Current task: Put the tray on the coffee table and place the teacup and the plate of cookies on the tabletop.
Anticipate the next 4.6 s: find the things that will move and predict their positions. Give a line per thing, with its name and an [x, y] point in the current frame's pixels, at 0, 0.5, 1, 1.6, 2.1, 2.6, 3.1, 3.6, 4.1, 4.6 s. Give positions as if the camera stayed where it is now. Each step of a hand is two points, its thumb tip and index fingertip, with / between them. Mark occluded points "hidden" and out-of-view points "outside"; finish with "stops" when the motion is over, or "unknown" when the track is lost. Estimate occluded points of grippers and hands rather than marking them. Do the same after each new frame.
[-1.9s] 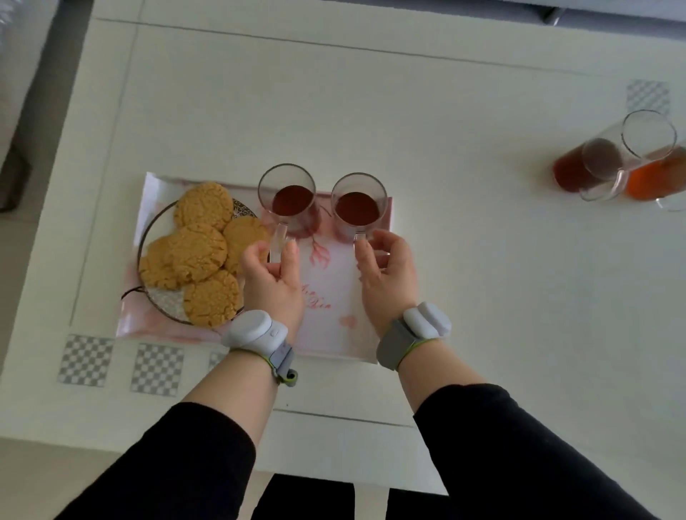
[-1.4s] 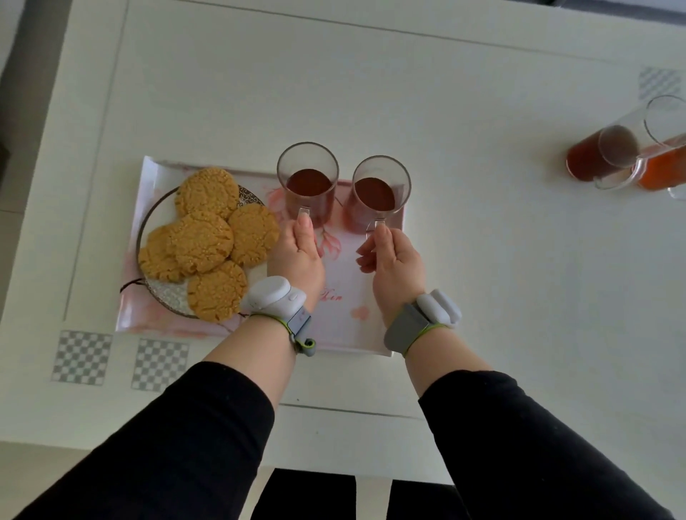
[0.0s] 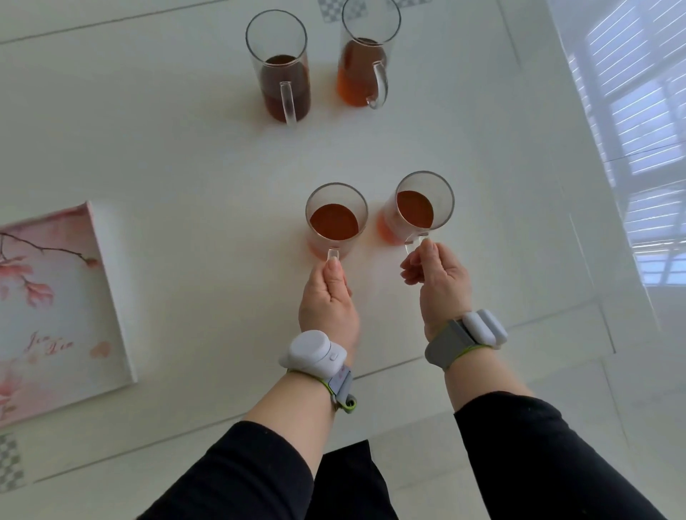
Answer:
plate of cookies: outside outside outside outside outside outside [141, 198] [146, 212] [111, 205] [100, 232]
pink floral tray: [54, 311] [54, 311] [54, 311] [54, 311] [54, 311] [54, 311] outside outside outside outside
left hand: [328, 258]/[346, 283] [320, 269]/[331, 274] [143, 327]/[152, 326] outside outside outside [133, 305]/[119, 313] [79, 315]/[71, 321] [60, 321]/[52, 328] outside
right hand: [428, 240]/[410, 264] [402, 258]/[422, 253] [216, 327]/[219, 314] outside outside [47, 277]/[35, 271] [191, 246]/[185, 236] [197, 257]/[191, 250] [172, 255]/[162, 248] [40, 337]/[58, 326]

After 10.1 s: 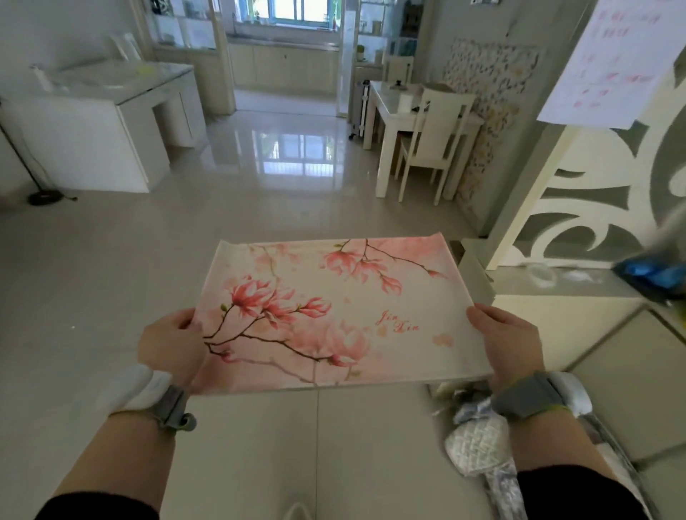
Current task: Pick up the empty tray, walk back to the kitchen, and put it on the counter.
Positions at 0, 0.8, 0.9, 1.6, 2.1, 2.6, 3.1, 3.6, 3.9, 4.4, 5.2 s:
pink floral tray: [337, 312] [335, 145] [332, 139] [333, 101] [328, 83] [327, 71] [322, 63] [314, 55] [315, 53] [310, 49] [311, 40]
left hand: [195, 318]/[205, 309] [273, 145]/[274, 145] [275, 140]/[275, 140] [295, 99]/[294, 100] [296, 82]/[296, 83] [300, 69]/[301, 70] [298, 62]/[297, 62] [292, 52]/[291, 51] [296, 50]/[295, 50] [292, 47]/[291, 47] [295, 39]/[294, 39]
right hand: [469, 306]/[467, 301] [395, 139]/[396, 143] [388, 133]/[389, 137] [372, 98]/[373, 101] [359, 81]/[361, 81] [354, 72]/[356, 72] [345, 62]/[346, 62] [334, 55]/[336, 56] [335, 54]/[336, 54] [328, 49]/[329, 49] [326, 40]/[327, 40]

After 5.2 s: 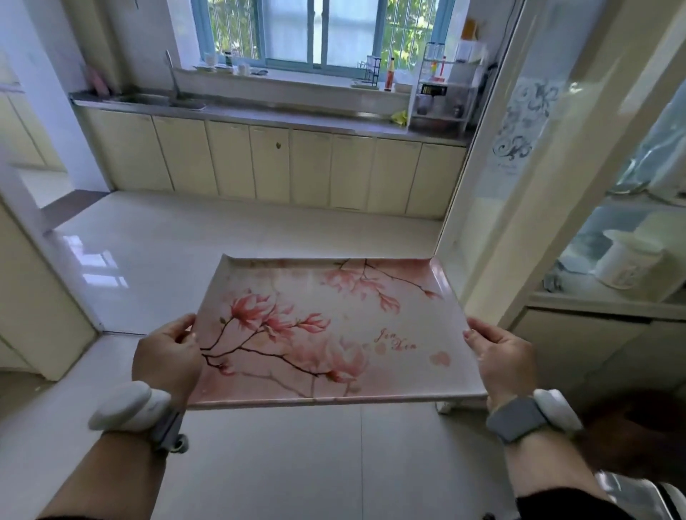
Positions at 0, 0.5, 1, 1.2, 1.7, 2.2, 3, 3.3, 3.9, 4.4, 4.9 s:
pink floral tray: [334, 331] [313, 204] [328, 162] [329, 147] [329, 125] [337, 113] [329, 98] [329, 101] [332, 103] [329, 114] [328, 114]
left hand: [195, 330]/[198, 314] [235, 197]/[234, 192] [270, 158]/[267, 150] [275, 145]/[270, 134] [286, 121]/[286, 118] [301, 110]/[301, 107] [302, 94]/[303, 93] [303, 97]/[301, 98] [308, 100]/[308, 99] [307, 111]/[306, 111] [306, 113]/[306, 112]
right hand: [464, 327]/[466, 319] [389, 209]/[393, 207] [384, 164]/[387, 163] [381, 148]/[384, 147] [368, 128]/[371, 128] [371, 115]/[374, 115] [357, 101]/[359, 101] [355, 102]/[357, 102] [355, 105]/[355, 104] [351, 117]/[352, 119] [350, 117]/[350, 117]

